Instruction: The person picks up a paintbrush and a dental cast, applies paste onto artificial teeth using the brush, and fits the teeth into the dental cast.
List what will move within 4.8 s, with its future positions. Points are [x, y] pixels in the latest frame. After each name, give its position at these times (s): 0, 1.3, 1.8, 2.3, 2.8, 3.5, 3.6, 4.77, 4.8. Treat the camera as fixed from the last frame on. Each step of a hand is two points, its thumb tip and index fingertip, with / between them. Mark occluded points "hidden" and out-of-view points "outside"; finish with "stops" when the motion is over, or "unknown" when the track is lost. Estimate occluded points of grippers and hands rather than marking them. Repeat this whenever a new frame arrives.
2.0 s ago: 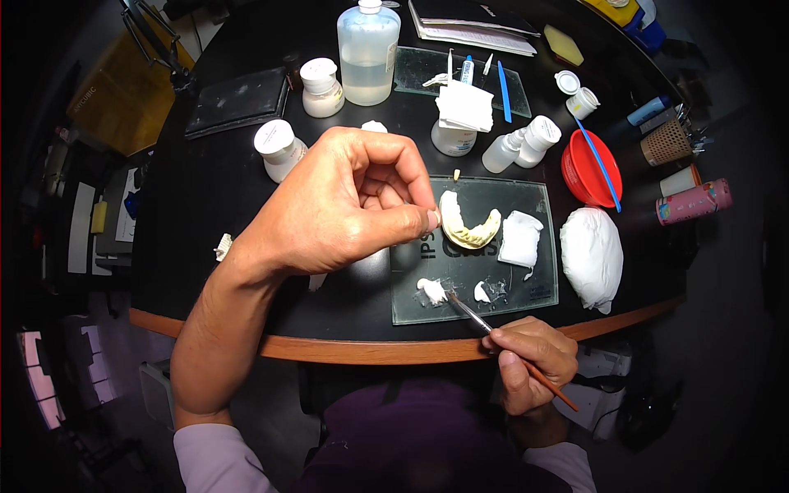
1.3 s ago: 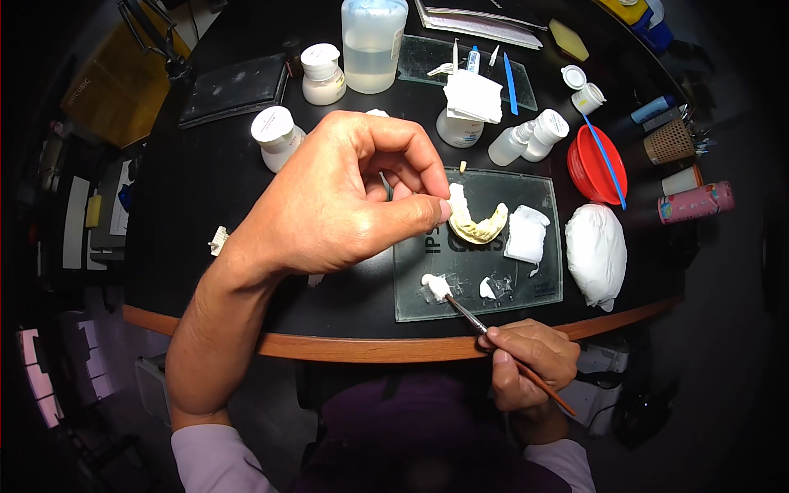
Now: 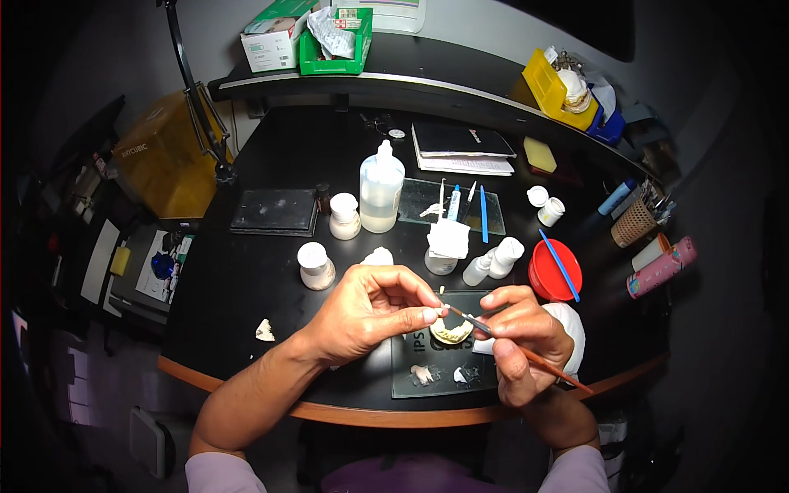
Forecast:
paintbrush with brown wooden handle: [517, 348] [522, 349] [521, 355] [518, 358] [518, 359] [521, 361] stops
small white artificial tooth: [441, 312] [447, 324] [449, 324] [447, 323] [448, 324] stops
left hand: [430, 315]/[432, 306] [441, 327]/[445, 318] [440, 327]/[442, 321] [439, 325]/[445, 318] [439, 327]/[444, 319] [441, 329]/[444, 320] stops
right hand: [495, 341]/[495, 328] [490, 335]/[492, 326] [489, 340]/[488, 332] [482, 344]/[483, 337] [484, 345]/[489, 339] [487, 346]/[489, 343] [485, 347]/[487, 344] [491, 352]/[496, 347] [491, 351]/[495, 347]

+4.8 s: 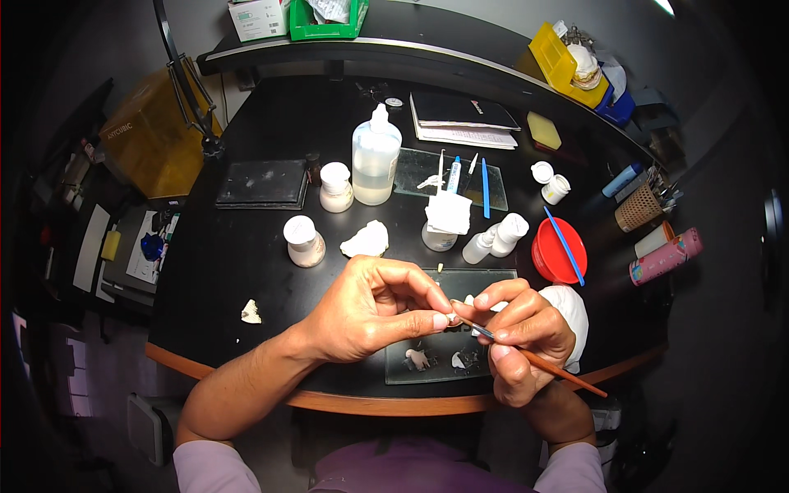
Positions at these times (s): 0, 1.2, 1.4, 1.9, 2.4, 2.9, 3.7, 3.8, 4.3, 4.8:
paintbrush with brown wooden handle: [531, 357] [531, 359] [529, 360] [528, 359] [532, 356] [531, 362] [528, 356] [528, 356] [530, 355] [513, 332]
right hand: [494, 341]/[499, 337] [492, 341]/[494, 336] [491, 341]/[495, 338] [487, 341]/[492, 335] [492, 339]/[495, 334] [492, 341]/[496, 338] [486, 339]/[489, 337] [485, 338]/[489, 336] [487, 337]/[492, 336] [475, 313]/[473, 301]

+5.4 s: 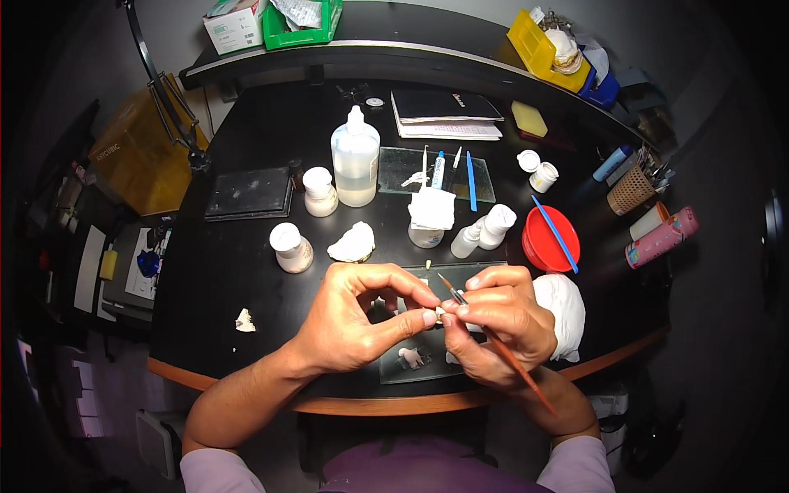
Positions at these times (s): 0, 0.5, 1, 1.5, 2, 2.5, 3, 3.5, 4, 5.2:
paintbrush with brown wooden handle: [497, 343] [487, 358] [482, 347] [479, 348] [473, 348] [505, 382] [470, 417] [465, 413] [478, 384] [485, 340]
small white artificial tooth: [439, 312] [441, 310] [441, 306] [441, 303] [434, 305] [424, 292] [416, 290] [417, 291] [399, 299] [419, 322]
left hand: [429, 320]/[429, 308] [429, 320]/[431, 306] [431, 317]/[433, 302] [435, 313]/[432, 295] [425, 313]/[426, 300] [415, 301]/[414, 287] [404, 301]/[407, 284] [404, 302]/[407, 285] [387, 308]/[401, 298] [402, 318]/[414, 309]
right hand: [442, 318]/[457, 306] [445, 324]/[455, 315] [444, 314]/[461, 308] [446, 315]/[455, 304] [440, 316]/[449, 309] [474, 368]/[469, 341] [446, 397]/[451, 394] [441, 394]/[445, 390] [447, 372]/[464, 355] [425, 327]/[458, 297]

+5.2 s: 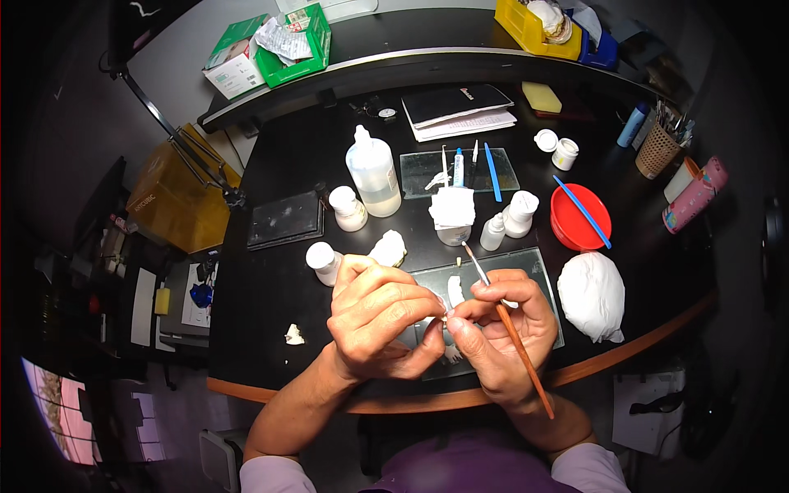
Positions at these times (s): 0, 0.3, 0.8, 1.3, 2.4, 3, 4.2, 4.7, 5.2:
paintbrush with brown wooden handle: [510, 329] [513, 321] [514, 321] [516, 320] [500, 375] stops
left hand: [430, 315]/[436, 306] [434, 316]/[440, 307] [441, 324]/[441, 311] [437, 322]/[438, 311] [441, 327]/[443, 314] unknown
right hand: [452, 322]/[478, 289] [453, 323]/[481, 283] [460, 323]/[487, 283] [462, 318]/[485, 281] [481, 358]/[489, 340] [475, 357]/[480, 345] stops

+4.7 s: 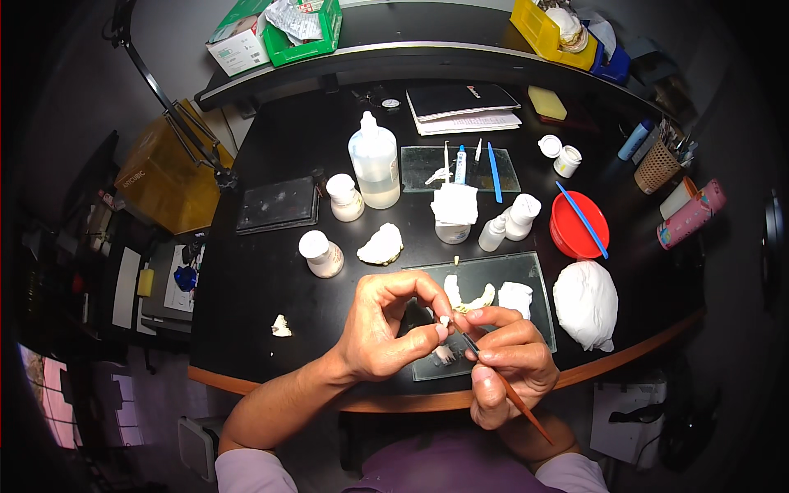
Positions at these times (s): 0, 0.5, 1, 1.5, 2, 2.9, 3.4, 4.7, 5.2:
paintbrush with brown wooden handle: [499, 382] [500, 382] [498, 383] [497, 383] [499, 382] [497, 386] [496, 386] [549, 319] [595, 264]
small white artificial tooth: [444, 320] [444, 321] [443, 320] [442, 321] [442, 320] [442, 322] [443, 322] [432, 295] [432, 297]
left hand: [441, 331]/[442, 319] [441, 330]/[442, 319] [441, 330]/[442, 319] [440, 329]/[442, 320] [440, 327]/[444, 319] [441, 330]/[444, 321] [439, 331]/[444, 320] [422, 302]/[421, 294] [419, 307]/[418, 296]
right hand: [472, 362]/[482, 351] [473, 359]/[481, 349] [475, 363]/[486, 353] [467, 363]/[476, 352] [475, 358]/[484, 347] [474, 366]/[485, 356] [468, 365]/[476, 356] [551, 322]/[540, 304] [591, 244]/[592, 237]

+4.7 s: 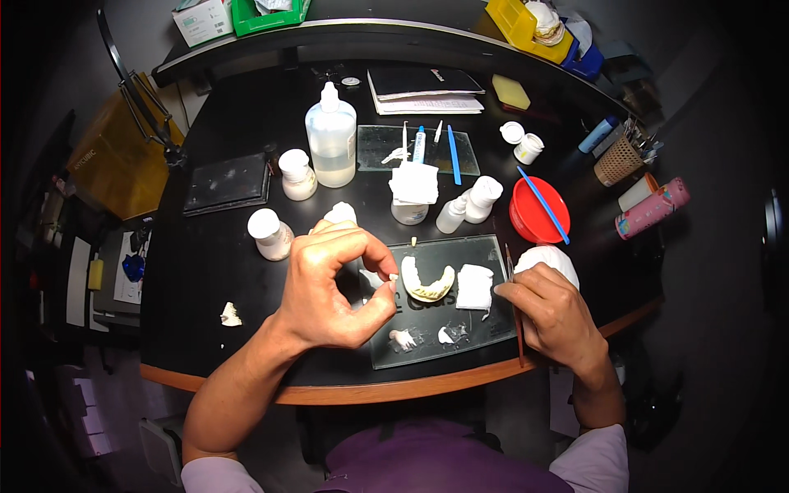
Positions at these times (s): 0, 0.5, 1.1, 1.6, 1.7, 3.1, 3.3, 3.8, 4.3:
paintbrush with brown wooden handle: [515, 303] [562, 249] [545, 212] [544, 220] stops
small white artificial tooth: [393, 277] [393, 280] [397, 277] [407, 290] [410, 297] [412, 339] [413, 339] [415, 336] [469, 267]
left hand: [382, 285]/[381, 277] [379, 291]/[378, 279] [384, 287]/[384, 277] [394, 299]/[393, 289] [397, 305]/[401, 292] [399, 341]/[407, 344] [396, 342]/[407, 344] [397, 339]/[408, 343] [400, 298]/[415, 270]
right hand: [515, 306]/[503, 289] [556, 230]/[558, 223] [536, 206]/[543, 207] [440, 291]/[428, 278] [437, 289]/[423, 276] [419, 335]/[411, 327] [417, 336]/[414, 326] [423, 334]/[424, 320] [473, 268]/[473, 260]

